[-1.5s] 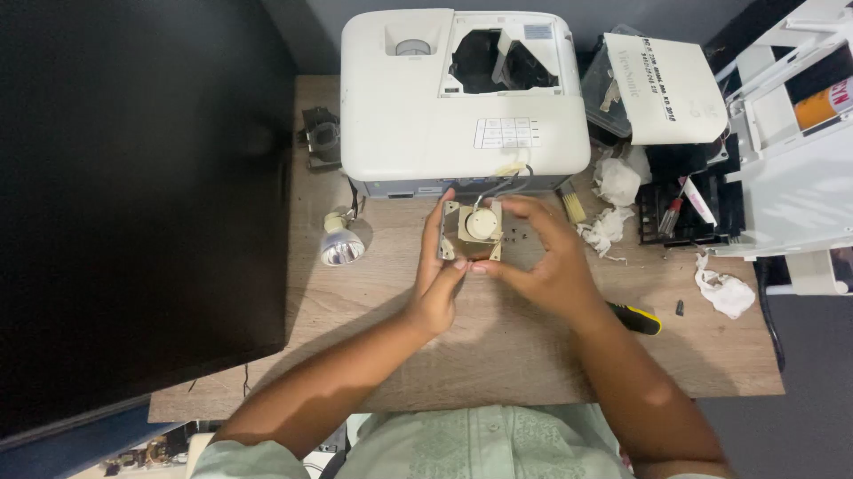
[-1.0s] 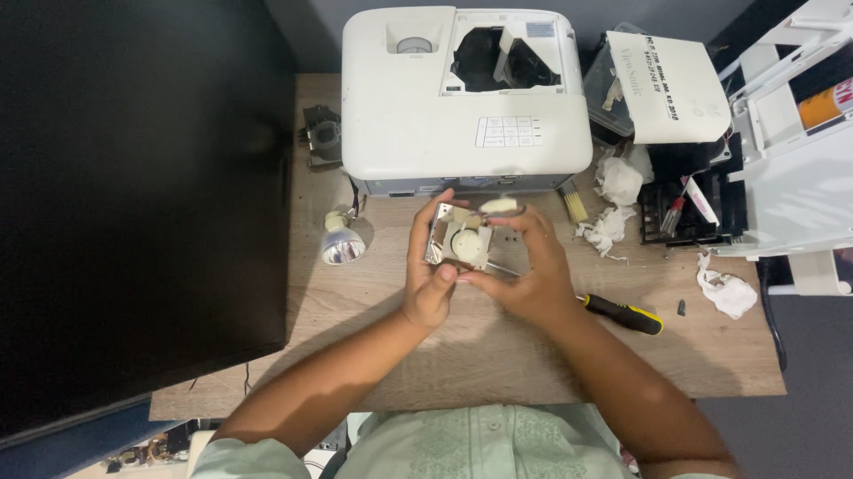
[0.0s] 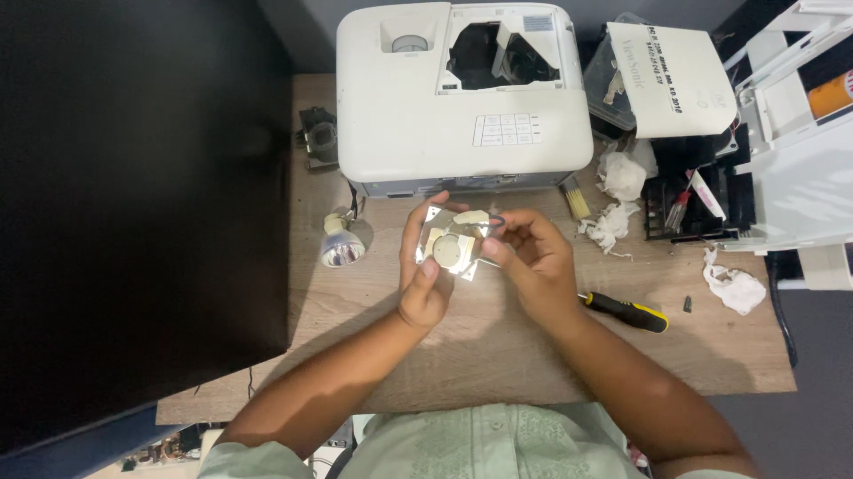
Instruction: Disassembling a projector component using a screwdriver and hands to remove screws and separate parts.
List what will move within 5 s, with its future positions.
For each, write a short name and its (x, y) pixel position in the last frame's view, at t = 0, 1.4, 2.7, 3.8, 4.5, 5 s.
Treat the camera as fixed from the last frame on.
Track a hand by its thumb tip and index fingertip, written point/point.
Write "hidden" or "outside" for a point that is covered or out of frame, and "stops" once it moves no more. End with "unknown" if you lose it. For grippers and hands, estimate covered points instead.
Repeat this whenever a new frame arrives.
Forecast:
projector lamp assembly in metal housing: (450, 243) (458, 241) (459, 236) (466, 236) (466, 231) (473, 232)
left hand: (429, 261)/(440, 192) (452, 268)/(448, 196) (453, 259)/(450, 194) (452, 256)/(457, 196) (459, 253)/(454, 196) (469, 259)/(455, 192)
right hand: (486, 244)/(497, 221) (468, 273)/(495, 232) (470, 265)/(489, 226) (473, 260)/(492, 223) (477, 257)/(504, 223) (484, 254)/(502, 213)

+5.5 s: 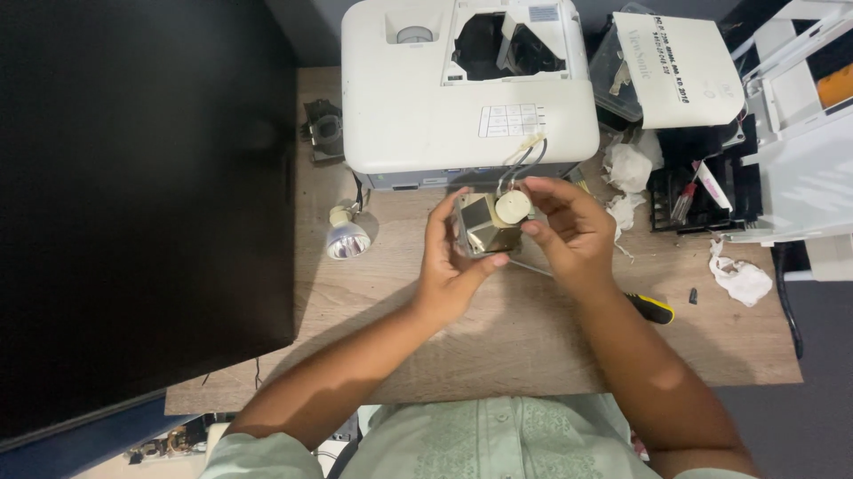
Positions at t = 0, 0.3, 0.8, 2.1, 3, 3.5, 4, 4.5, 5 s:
projector lamp assembly in metal housing: (490, 221) (488, 221) (489, 221) (494, 224) (497, 225) (480, 236) (477, 242) (476, 242) (496, 220)
left hand: (504, 259)/(459, 189) (507, 260)/(459, 197) (503, 259)/(459, 190) (504, 261)/(468, 190) (513, 258)/(480, 183) (453, 250)/(477, 186) (436, 220)/(470, 201) (434, 222)/(475, 205) (487, 260)/(477, 182)
right hand: (523, 223)/(535, 184) (518, 226)/(531, 183) (517, 229)/(536, 181) (505, 254)/(542, 193) (504, 262)/(542, 183) (471, 258)/(494, 228) (471, 262)/(484, 229) (470, 267)/(489, 233) (498, 248)/(516, 196)

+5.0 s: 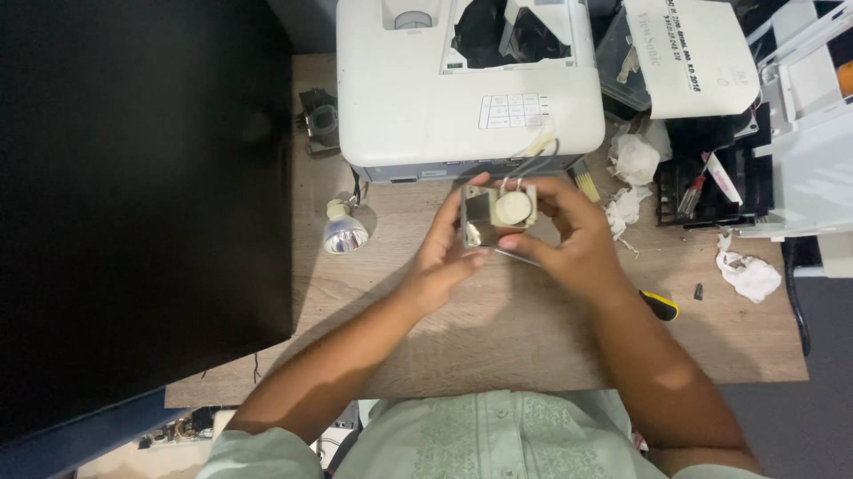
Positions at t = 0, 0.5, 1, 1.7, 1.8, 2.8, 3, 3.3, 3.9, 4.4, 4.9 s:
left hand: (487, 257)/(478, 176) (499, 257)/(480, 187) (486, 255)/(469, 189) (492, 255)/(478, 190) (492, 253)/(476, 190) (504, 254)/(475, 177) (504, 257)/(471, 184) (511, 254)/(472, 185) (510, 249)/(467, 178) (511, 249)/(465, 181) (505, 244)/(463, 187)
right hand: (498, 244)/(518, 191) (504, 245)/(530, 190) (504, 237)/(527, 176) (515, 230)/(533, 188) (514, 230)/(533, 187) (521, 224)/(532, 176) (521, 227)/(533, 174) (495, 254)/(521, 175) (489, 254)/(523, 163) (493, 258)/(527, 167) (498, 257)/(525, 163)

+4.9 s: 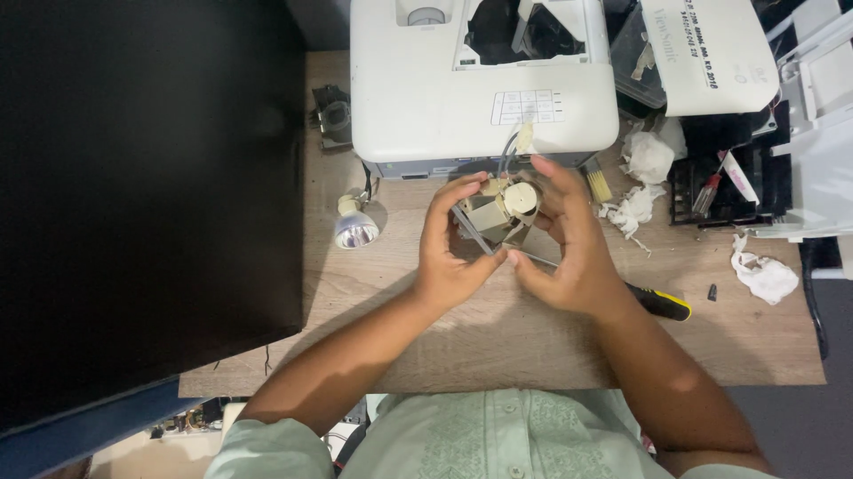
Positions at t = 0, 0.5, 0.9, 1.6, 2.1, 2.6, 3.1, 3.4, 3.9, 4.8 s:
projector lamp assembly in metal housing: (498, 213) (501, 216) (504, 219) (483, 203) (498, 220) (508, 228) (510, 230) (505, 227) (491, 231) (479, 226)
left hand: (516, 242)/(475, 184) (520, 243)/(479, 192) (523, 252)/(480, 196) (506, 231)/(462, 173) (512, 259)/(483, 167) (517, 268)/(499, 178) (517, 273)/(501, 185) (515, 269)/(498, 180) (461, 250)/(487, 194) (452, 229)/(474, 189)
right hand: (509, 255)/(538, 160) (518, 257)/(535, 163) (513, 262)/(533, 184) (515, 214)/(526, 167) (520, 245)/(532, 188) (525, 251)/(536, 197) (525, 255)/(537, 203) (518, 254)/(534, 199) (505, 259)/(521, 213) (490, 262)/(501, 209)

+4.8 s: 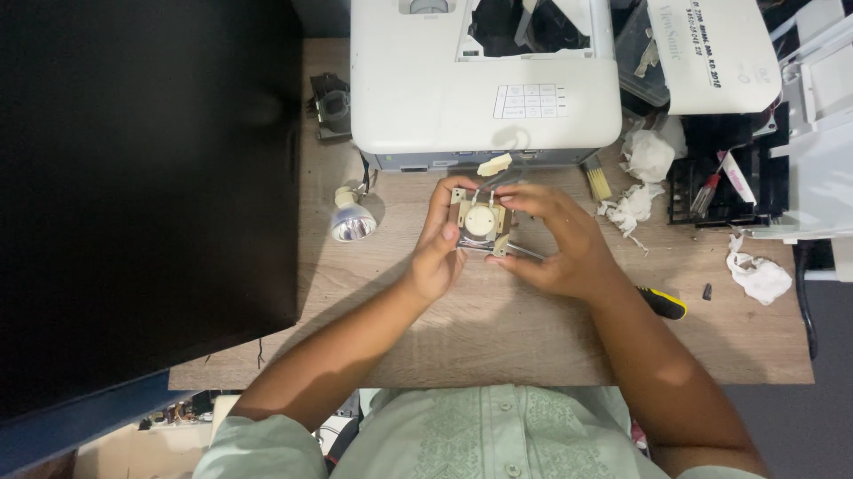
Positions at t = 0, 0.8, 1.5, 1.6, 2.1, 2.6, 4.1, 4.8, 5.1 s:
projector lamp assembly in metal housing: (480, 221) (485, 215) (489, 214) (489, 213) (499, 210) (511, 217) (509, 217) (508, 216) (502, 211)
left hand: (452, 223)/(474, 183) (465, 211)/(475, 182) (464, 210)/(475, 175) (461, 211)/(479, 172) (469, 225)/(481, 162) (494, 250)/(485, 179) (497, 248)/(484, 181) (500, 251)/(481, 183) (495, 244)/(479, 180)
right hand: (490, 258)/(503, 204) (494, 236)/(504, 194) (506, 227)/(519, 189) (503, 232)/(520, 193) (512, 226)/(535, 185) (532, 231)/(555, 187) (526, 229)/(541, 189) (529, 224)/(542, 186) (531, 220)/(540, 183)

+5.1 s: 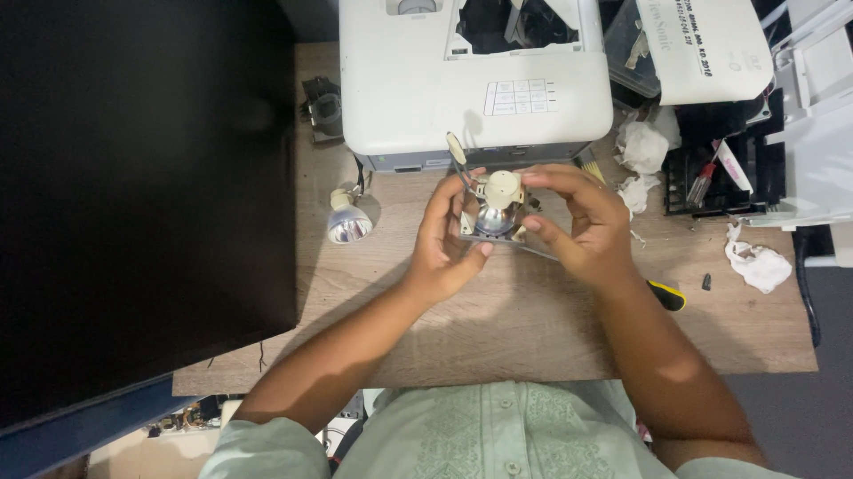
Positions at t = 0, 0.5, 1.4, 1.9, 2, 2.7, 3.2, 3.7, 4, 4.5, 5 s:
projector lamp assembly in metal housing: (494, 209) (493, 213) (492, 209) (487, 199) (481, 195) (491, 202) (493, 214) (478, 218) (476, 223) stops
left hand: (489, 242)/(471, 179) (488, 247)/(473, 176) (486, 241)/(469, 177) (481, 233)/(456, 171) (478, 231)/(449, 172) (489, 236)/(453, 203) (491, 250)/(458, 217) (491, 259)/(455, 167) (484, 259)/(450, 170) stops
right hand: (524, 216)/(531, 179) (507, 232)/(530, 189) (506, 232)/(521, 179) (511, 229)/(535, 167) (501, 236)/(524, 187) (502, 240)/(531, 203) (501, 253)/(533, 198) (493, 259)/(521, 189) (496, 272)/(516, 178) (496, 266)/(506, 185) (494, 269)/(502, 183)

